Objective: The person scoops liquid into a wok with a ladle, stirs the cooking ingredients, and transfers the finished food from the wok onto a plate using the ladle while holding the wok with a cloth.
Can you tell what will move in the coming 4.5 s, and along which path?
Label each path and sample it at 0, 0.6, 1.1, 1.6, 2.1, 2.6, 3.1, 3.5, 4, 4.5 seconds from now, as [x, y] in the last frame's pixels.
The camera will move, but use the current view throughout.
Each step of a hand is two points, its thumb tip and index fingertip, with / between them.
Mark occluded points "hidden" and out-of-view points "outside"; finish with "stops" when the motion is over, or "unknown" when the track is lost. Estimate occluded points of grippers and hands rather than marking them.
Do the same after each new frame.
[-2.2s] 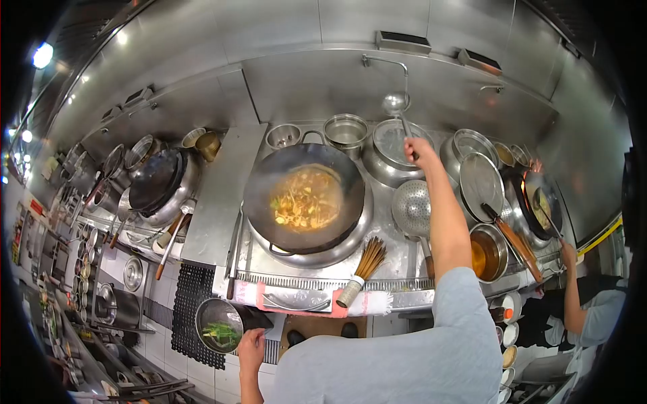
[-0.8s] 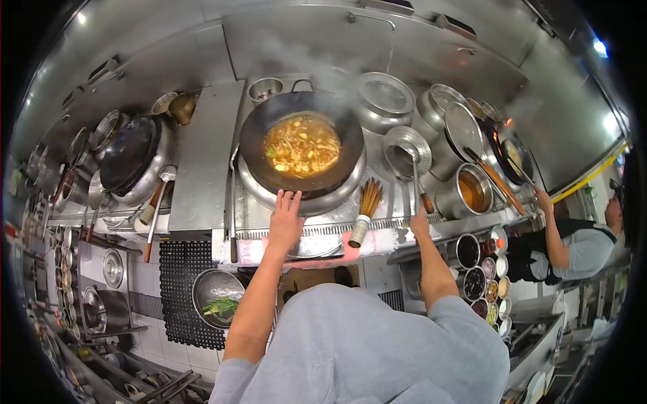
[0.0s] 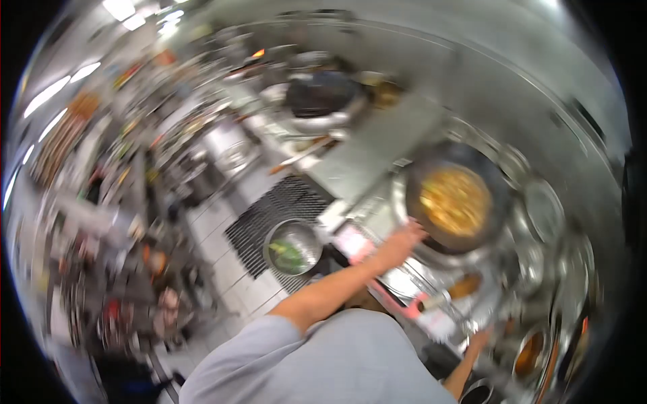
long steel ladle: [453, 303] [501, 288] [504, 290] [499, 292] [499, 288] [500, 284] [500, 287] [541, 247] [482, 211] [471, 201]
left hand: [410, 249]/[425, 233] [414, 257]/[428, 237] [410, 255]/[425, 235] [412, 255]/[426, 236] [409, 254]/[424, 234] [410, 254]/[424, 231] [410, 255]/[424, 232] [371, 269]/[380, 250] [348, 259]/[354, 239] [350, 258]/[354, 238]
right hand: [479, 329]/[493, 325] [472, 321]/[487, 315] [471, 323]/[484, 318] [471, 314]/[479, 312] [472, 316]/[485, 314] [470, 317]/[482, 314] [471, 318]/[482, 316] [498, 289]/[504, 286] [469, 251]/[478, 242] [464, 238]/[471, 230]

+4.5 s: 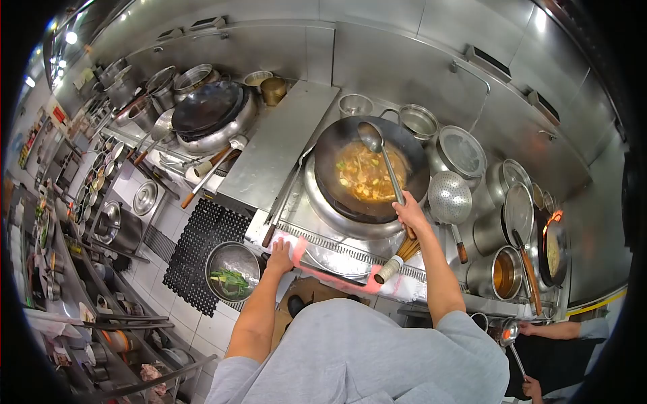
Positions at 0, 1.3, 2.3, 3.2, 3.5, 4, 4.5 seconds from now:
long steel ladle: [389, 168] [386, 198] [404, 202] [399, 175] [385, 186] [407, 181] [399, 192]
right hand: [394, 204]/[398, 194] [398, 243]/[401, 225] [416, 233]/[413, 229] [403, 208]/[408, 196] [402, 215]/[395, 208] [408, 220]/[415, 203] [408, 226]/[407, 215]

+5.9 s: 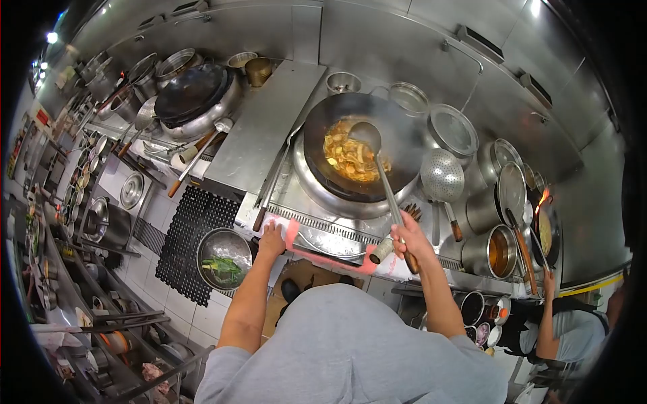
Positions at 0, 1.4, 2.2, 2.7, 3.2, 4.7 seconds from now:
long steel ladle: [385, 182] [391, 174] [413, 172] [400, 194] [388, 188] [478, 115]
left hand: [280, 242]/[279, 225] [279, 240]/[279, 225] [280, 241]/[278, 224] [280, 241]/[278, 224] [280, 241]/[278, 224] [286, 308]/[277, 295]
right hand: [393, 228]/[392, 213] [399, 202]/[396, 194] [413, 211]/[421, 193] [411, 225]/[407, 219] [394, 237]/[398, 217] [483, 123]/[484, 127]

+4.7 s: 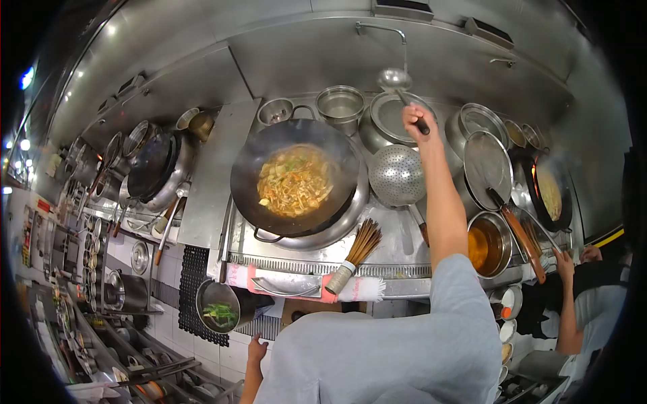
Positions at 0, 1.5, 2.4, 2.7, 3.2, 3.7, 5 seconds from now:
long steel ladle: [402, 97] [233, 370] [170, 397] [194, 323] [317, 177] [292, 181] [284, 221]
black wok with loop handles: [295, 178] [295, 178] [295, 178] [295, 178] [295, 178] [294, 178] [282, 206]
white folded cloth: hidden hidden hidden outside [249, 291] [262, 239] [231, 260]
right hand: [413, 103]/[416, 108] [270, 364]/[256, 359] outside [248, 370]/[249, 362] [327, 208]/[331, 193] [325, 209]/[316, 187] [298, 259]/[303, 238]

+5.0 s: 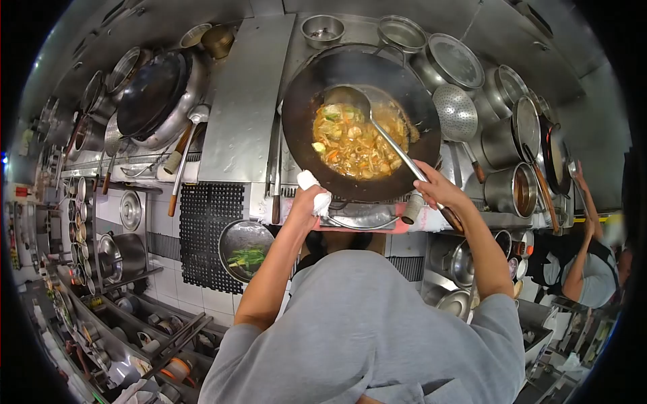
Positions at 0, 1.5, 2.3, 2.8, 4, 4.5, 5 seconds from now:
long steel ladle: [392, 143] [431, 182] [411, 155] [418, 174] [442, 324] outside outside
black wok with loop handles: [361, 127] [360, 125] [360, 129] [365, 127] [432, 218] [466, 335] outside
white folded cloth: [315, 193] [323, 204] [323, 205] [343, 206] [368, 281] [415, 338] outside
left hand: [323, 190]/[323, 185] [330, 202]/[327, 192] [330, 203]/[327, 195] [351, 204]/[345, 192] [373, 283]/[376, 279] [423, 349]/[424, 344] outside
right hand: [417, 187]/[411, 164] [468, 236]/[465, 206] [452, 201]/[445, 173] [424, 224]/[425, 203] [420, 362]/[424, 343] outside outside

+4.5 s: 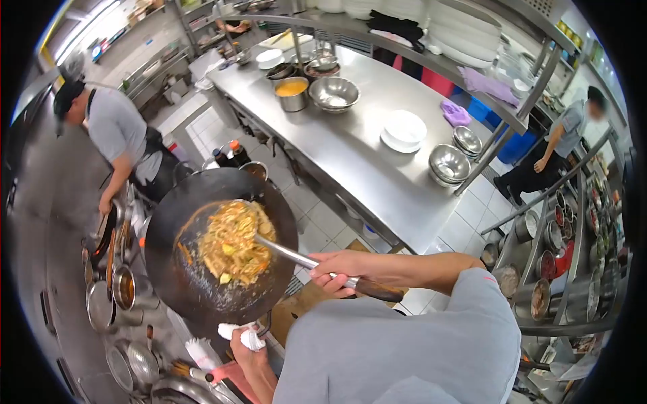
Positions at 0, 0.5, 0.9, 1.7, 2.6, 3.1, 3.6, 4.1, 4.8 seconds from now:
long steel ladle: [285, 251] [379, 151] [401, 111] [421, 133] [373, 116] [413, 114] [414, 124] [396, 118] [398, 108]
black wok with loop handles: [221, 245] [320, 145] [334, 102] [346, 90] [353, 86] [346, 82] [349, 84] [356, 86] [352, 78]
white folded cloth: [244, 336] [292, 212] [306, 150] [321, 129] [341, 120] [327, 119] [328, 121] [332, 122] [334, 113]
left hand: [241, 328]/[241, 324] [298, 206]/[295, 203] [311, 146]/[310, 145] [325, 126]/[323, 124] [346, 117]/[339, 113] [331, 114]/[328, 111] [332, 116]/[327, 111] [336, 117]/[334, 115] [338, 107]/[330, 103]
right hand: [313, 276]/[305, 274] [401, 173]/[390, 168] [417, 128]/[407, 125] [418, 170]/[428, 153] [373, 125]/[370, 126] [421, 131]/[416, 128] [418, 162]/[426, 142] [413, 150]/[411, 130] [411, 151]/[414, 132]

